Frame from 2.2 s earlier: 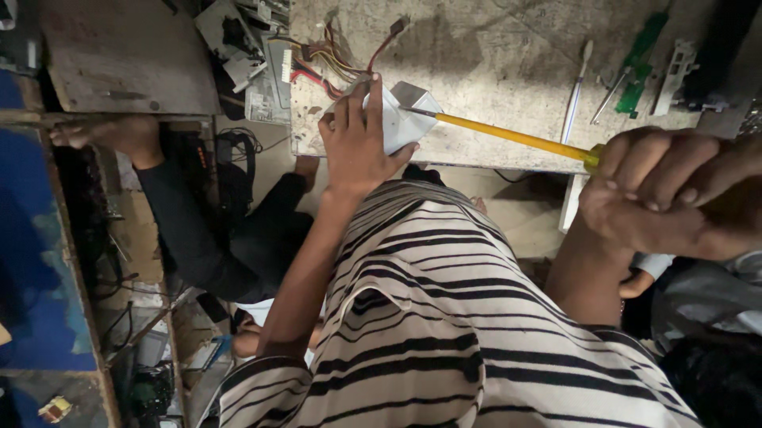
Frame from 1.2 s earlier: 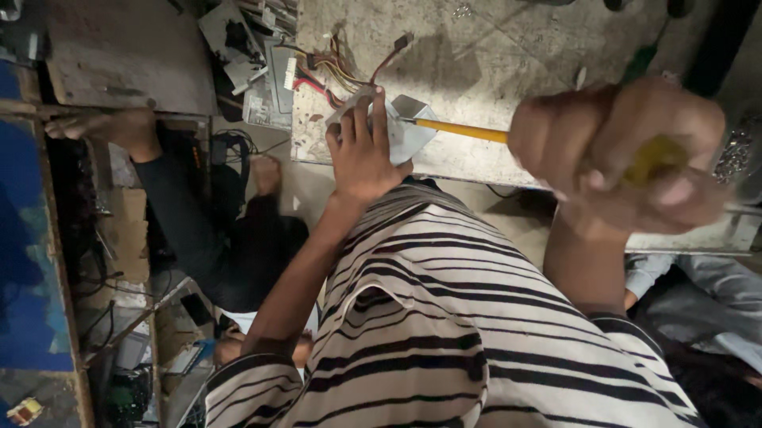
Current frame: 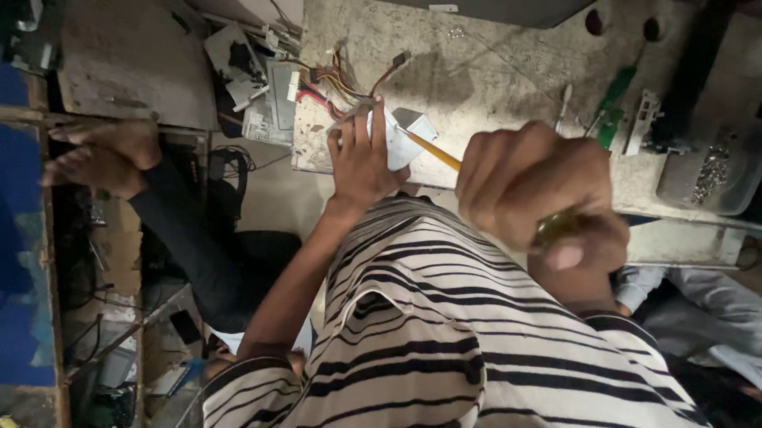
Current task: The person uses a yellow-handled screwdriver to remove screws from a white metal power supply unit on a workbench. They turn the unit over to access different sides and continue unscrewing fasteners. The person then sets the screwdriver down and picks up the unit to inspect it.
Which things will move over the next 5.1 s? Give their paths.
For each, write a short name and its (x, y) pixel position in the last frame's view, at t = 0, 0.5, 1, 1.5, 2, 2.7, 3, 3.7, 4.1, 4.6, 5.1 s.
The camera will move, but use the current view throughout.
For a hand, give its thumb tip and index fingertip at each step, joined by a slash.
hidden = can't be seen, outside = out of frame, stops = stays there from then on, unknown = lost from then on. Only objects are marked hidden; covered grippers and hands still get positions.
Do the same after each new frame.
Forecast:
yellow-handled screwdriver: (458, 165) (478, 160) (490, 147) (480, 152) (465, 150) (459, 156) (468, 165) (468, 156) (463, 159) stops
right hand: (557, 230)/(546, 237) (606, 192)/(538, 195) (612, 169)/(572, 171) (557, 201)/(533, 186) (551, 185)/(516, 204) (530, 199)/(497, 202) (499, 197)/(487, 176) (517, 183)/(492, 169) (511, 198)/(480, 175) (524, 197)/(485, 187) (548, 176)/(489, 177)

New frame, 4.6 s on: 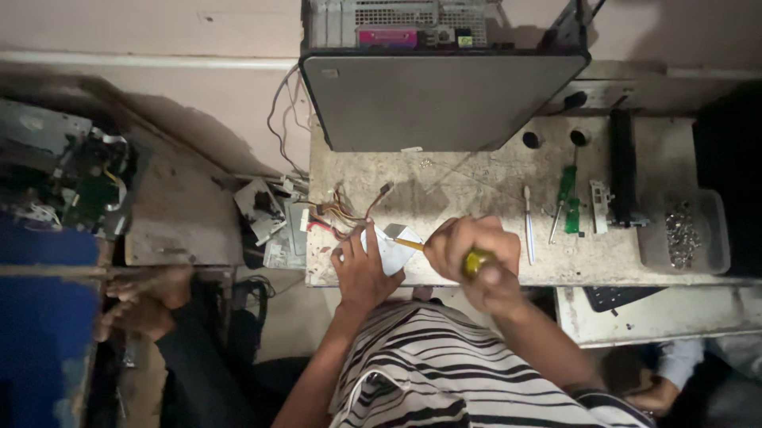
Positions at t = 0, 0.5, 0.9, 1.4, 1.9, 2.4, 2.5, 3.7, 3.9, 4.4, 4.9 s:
yellow-handled screwdriver: (431, 250) (433, 253) (442, 239) (432, 250) (425, 260) (431, 251) (424, 255) (445, 234) (438, 245) stops
right hand: (486, 277)/(458, 274) (501, 257)/(461, 265) (490, 239)/(469, 233) (492, 270)/(469, 277) (476, 294)/(462, 309) (483, 261)/(454, 267) (480, 274)/(454, 288) (506, 223)/(478, 224) (510, 242)/(484, 266) (515, 243)/(478, 256) (508, 248)/(491, 241)

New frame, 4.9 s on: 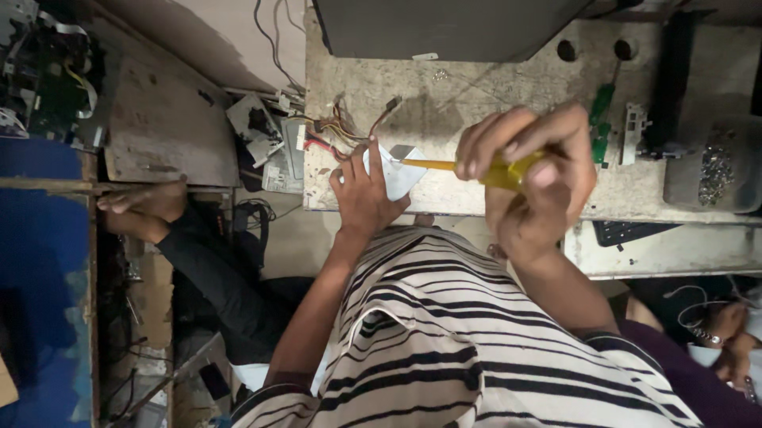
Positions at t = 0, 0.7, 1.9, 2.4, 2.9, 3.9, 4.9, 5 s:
yellow-handled screwdriver: (460, 166) (462, 175) (460, 173) (455, 173) (456, 173) (443, 178) stops
right hand: (539, 170)/(517, 163) (555, 186)/(515, 191) (561, 188)/(510, 183) (534, 202)/(500, 180) (543, 189)/(513, 174) (534, 200)/(498, 224) (543, 186)/(491, 189) (559, 188)/(498, 212)

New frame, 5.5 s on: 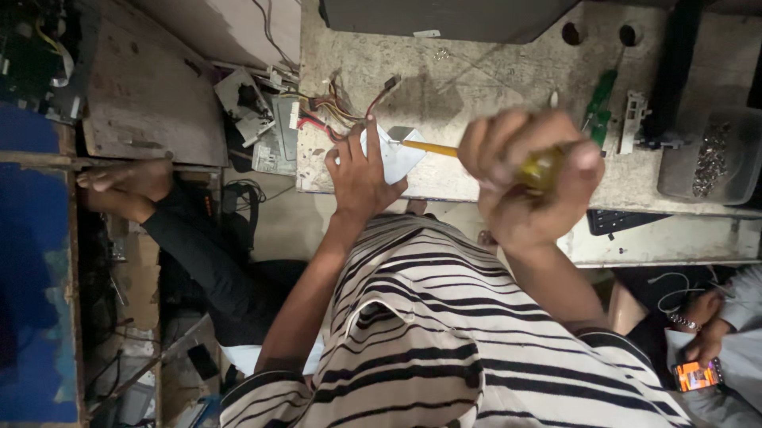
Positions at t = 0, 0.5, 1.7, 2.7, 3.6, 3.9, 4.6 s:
yellow-handled screwdriver: (461, 153) (469, 145) (461, 144) (477, 155) (616, 198) (641, 222) (644, 229)
left hand: (401, 179)/(366, 117) (401, 182)/(367, 117) (404, 178)/(368, 116) (389, 149)/(389, 130) (392, 126)/(391, 114) (420, 65)/(426, 59) (416, 59)/(416, 58)
right hand: (581, 150)/(513, 160) (577, 153)/(522, 151) (565, 150)/(523, 133) (647, 126)/(562, 125) (719, 317)/(715, 236) (730, 332)/(725, 257) outside/(740, 237)

